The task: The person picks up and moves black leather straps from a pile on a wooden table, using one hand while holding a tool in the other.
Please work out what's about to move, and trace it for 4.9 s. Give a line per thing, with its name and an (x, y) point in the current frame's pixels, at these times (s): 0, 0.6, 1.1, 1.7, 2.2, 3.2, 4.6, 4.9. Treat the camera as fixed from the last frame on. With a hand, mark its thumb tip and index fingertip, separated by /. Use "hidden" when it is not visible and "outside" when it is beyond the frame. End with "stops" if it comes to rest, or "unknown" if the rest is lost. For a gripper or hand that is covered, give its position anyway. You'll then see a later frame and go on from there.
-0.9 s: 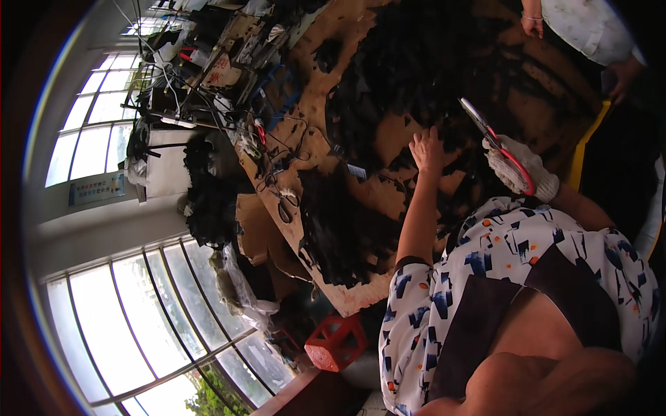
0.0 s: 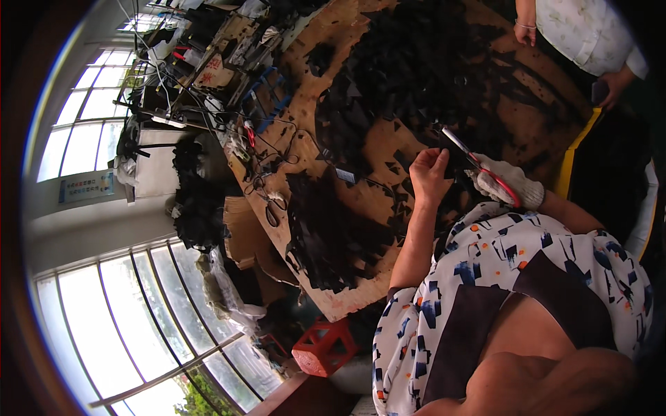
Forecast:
red-handled scissors: (480, 166) (481, 167) (481, 166) (497, 146) (495, 147) (484, 167) (500, 146) (498, 147)
black leather strap: (450, 158) (453, 160) (455, 163) (347, 192) hidden hidden hidden hidden
black leather strap: hidden hidden hidden hidden hidden (449, 156) (347, 203) hidden
left hand: (445, 148)/(444, 151) (450, 150)/(450, 153) (452, 154)/(453, 154) (357, 182)/(354, 185) (441, 153)/(438, 134) (444, 146)/(449, 154) (338, 199)/(342, 181) (361, 152)/(363, 157)
right hand: (477, 172)/(471, 160) (480, 173)/(475, 172) (481, 169)/(476, 174) (504, 140)/(490, 150) (505, 139)/(492, 155) (485, 164)/(472, 165) (504, 139)/(491, 148) (502, 140)/(490, 149)

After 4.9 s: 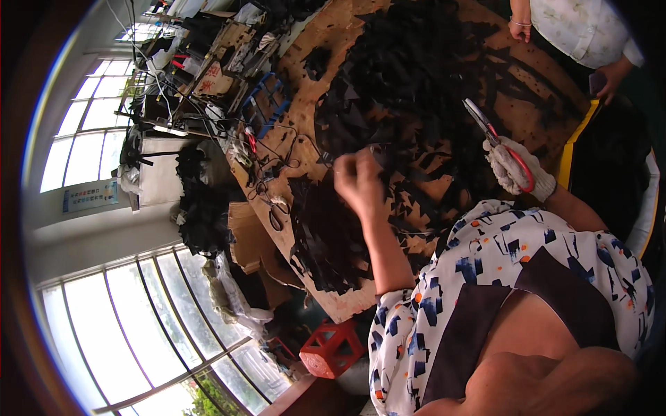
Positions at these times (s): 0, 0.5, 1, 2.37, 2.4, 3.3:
red-handled scissors: (497, 142) (497, 144) (499, 136) (490, 162) (490, 163) (515, 133)
black leather strap: hidden hidden (377, 179) (457, 152) (457, 153) (338, 210)
left hand: (361, 150)/(364, 155) (434, 133)/(426, 131) (372, 154)/(382, 137) (449, 140)/(450, 143) (449, 140)/(450, 144) (314, 200)/(327, 193)
right hand: (501, 136)/(490, 145) (502, 136)/(491, 145) (503, 129)/(491, 140) (491, 166)/(482, 164) (491, 167)/(482, 163) (520, 127)/(507, 134)

